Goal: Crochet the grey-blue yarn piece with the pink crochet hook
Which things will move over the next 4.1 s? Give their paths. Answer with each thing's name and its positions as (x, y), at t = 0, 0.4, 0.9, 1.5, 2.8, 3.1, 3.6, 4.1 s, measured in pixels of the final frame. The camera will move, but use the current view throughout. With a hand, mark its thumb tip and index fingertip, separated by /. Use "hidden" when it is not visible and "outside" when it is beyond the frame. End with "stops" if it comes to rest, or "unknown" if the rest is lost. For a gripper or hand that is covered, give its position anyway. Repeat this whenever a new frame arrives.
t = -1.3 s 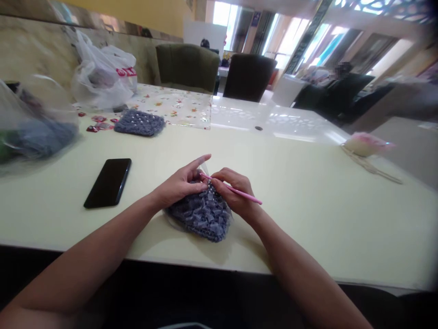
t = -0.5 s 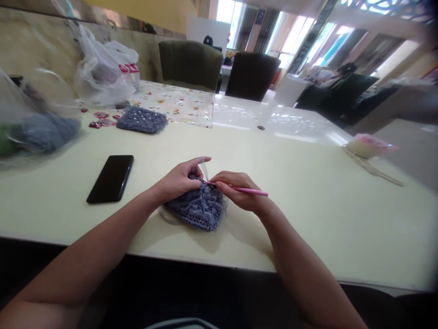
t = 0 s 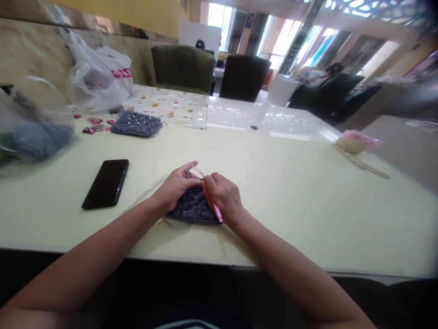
grey-blue crochet piece: (194, 206) (192, 207) (189, 204) (200, 203) (197, 211) (190, 221) (187, 212) (195, 213)
pink crochet hook: (214, 202) (221, 198) (231, 185) (228, 183) (215, 200) (224, 204) (236, 192) (231, 192)
left hand: (204, 180)/(198, 162) (200, 182)/(206, 164) (193, 181)/(201, 156) (205, 180)/(201, 154) (209, 181)/(206, 160) (202, 190)/(214, 166) (192, 185)/(209, 167) (202, 175)/(214, 176)
right hand: (204, 182)/(207, 188) (203, 190)/(203, 187) (212, 179)/(210, 187) (210, 176)/(213, 183) (206, 181)/(211, 190) (204, 197)/(208, 194) (215, 185)/(218, 196) (211, 183)/(205, 183)

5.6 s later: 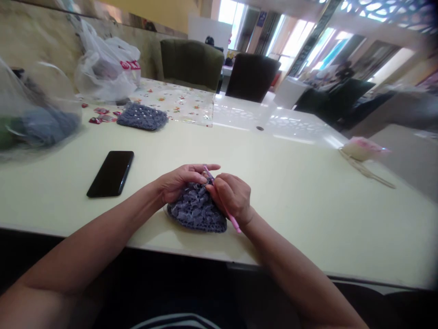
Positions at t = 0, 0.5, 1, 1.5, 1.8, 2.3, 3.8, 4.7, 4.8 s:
grey-blue crochet piece: (196, 207) (197, 201) (199, 202) (206, 204) (207, 197) (203, 203) (190, 204) (200, 202) (197, 202)
pink crochet hook: (223, 199) (236, 190) (239, 188) (238, 182) (236, 181) (218, 196) (240, 191) (241, 185) (240, 186)
left hand: (207, 181)/(218, 168) (202, 177)/(212, 160) (199, 180)/(214, 169) (209, 180)/(217, 167) (211, 174)/(211, 153) (214, 177)/(210, 152) (196, 178)/(214, 160) (203, 180)/(214, 168) (202, 178)/(212, 165)
right hand: (209, 186)/(211, 189) (218, 180)/(214, 184) (220, 179)/(212, 181) (218, 175)/(221, 181) (219, 171)/(222, 178) (212, 176)/(215, 184) (219, 182)/(221, 191) (221, 177)/(213, 182) (219, 180)/(212, 184)

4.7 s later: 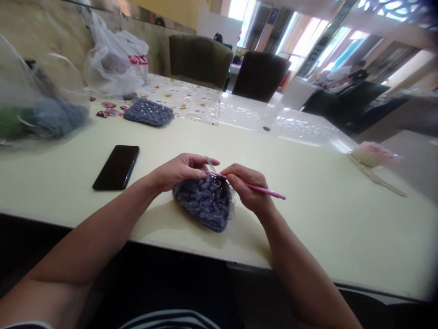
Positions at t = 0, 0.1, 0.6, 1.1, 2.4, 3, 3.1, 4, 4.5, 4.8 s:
grey-blue crochet piece: (205, 200) (202, 200) (207, 198) (203, 199) (209, 201) (199, 211) (198, 210) (208, 204) (206, 198) (204, 199)
pink crochet hook: (248, 186) (247, 186) (231, 194) (238, 194) (228, 194) (229, 201) (231, 202) (241, 190) (246, 187) (247, 188)
left hand: (209, 178)/(220, 166) (208, 176)/(219, 163) (215, 176)/(220, 151) (209, 175)/(220, 158) (220, 177)/(216, 148) (214, 182)/(224, 159) (212, 180)/(223, 157) (215, 169)/(223, 175) (207, 178)/(218, 165) (207, 175)/(219, 160)
right hand: (227, 176)/(220, 180) (226, 179)/(218, 182) (218, 175)/(222, 184) (219, 184)/(217, 180) (216, 177)/(221, 185) (214, 189)/(218, 190) (215, 189)/(218, 191) (222, 179)/(218, 179) (226, 179)/(218, 181) (226, 180)/(217, 181)

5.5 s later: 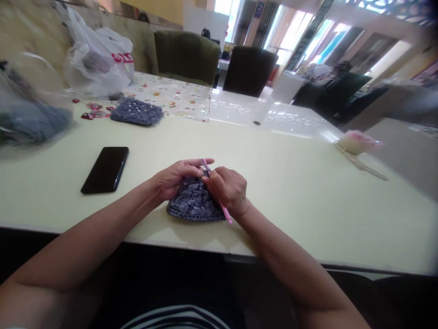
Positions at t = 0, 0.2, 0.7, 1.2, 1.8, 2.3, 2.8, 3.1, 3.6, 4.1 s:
grey-blue crochet piece: (194, 199) (194, 196) (196, 196) (205, 193) (198, 200) (191, 200) (194, 203) (200, 202) (200, 196) (198, 194)
pink crochet hook: (218, 192) (226, 190) (236, 181) (234, 178) (215, 191) (227, 190) (229, 185) (229, 183) (233, 178) (233, 180)
left hand: (205, 176)/(214, 163) (201, 172)/(211, 156) (197, 171)/(208, 153) (206, 171)/(210, 151) (211, 175)/(215, 160) (198, 172)/(210, 151) (205, 178)/(214, 163) (207, 169)/(212, 179) (201, 174)/(211, 158) (199, 170)/(207, 153)
right hand: (204, 178)/(210, 181) (205, 180)/(205, 174) (217, 171)/(212, 178) (215, 167)/(218, 174) (205, 173)/(211, 179) (209, 179)/(208, 182) (210, 176)/(212, 181) (212, 173)/(210, 173) (215, 169)/(210, 172) (214, 175)/(208, 178)

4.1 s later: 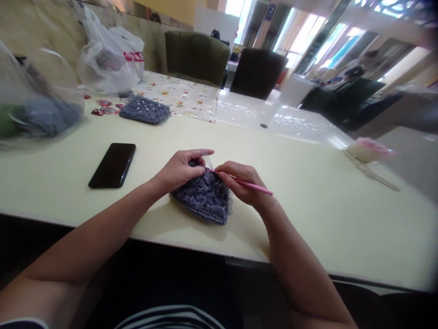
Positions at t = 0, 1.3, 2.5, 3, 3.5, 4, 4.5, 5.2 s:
grey-blue crochet piece: (204, 195) (207, 198) (201, 203) (199, 204) (208, 202) (204, 194) (207, 195) (202, 193)
pink crochet hook: (240, 182) (242, 178) (230, 195) (245, 185) (240, 184) (246, 179) (241, 184) (239, 187)
left hand: (206, 170)/(214, 154) (208, 174)/(217, 161) (211, 177)/(220, 153) (204, 173)/(217, 154) (212, 165)/(221, 169) (205, 170)/(216, 155) (207, 170)/(218, 152) (204, 171)/(216, 156)
right hand: (221, 175)/(215, 178) (220, 172)/(217, 177) (211, 185)/(214, 183) (226, 174)/(224, 184) (221, 173)/(218, 175) (224, 173)/(219, 179) (218, 175)/(216, 181) (217, 180)/(215, 178)

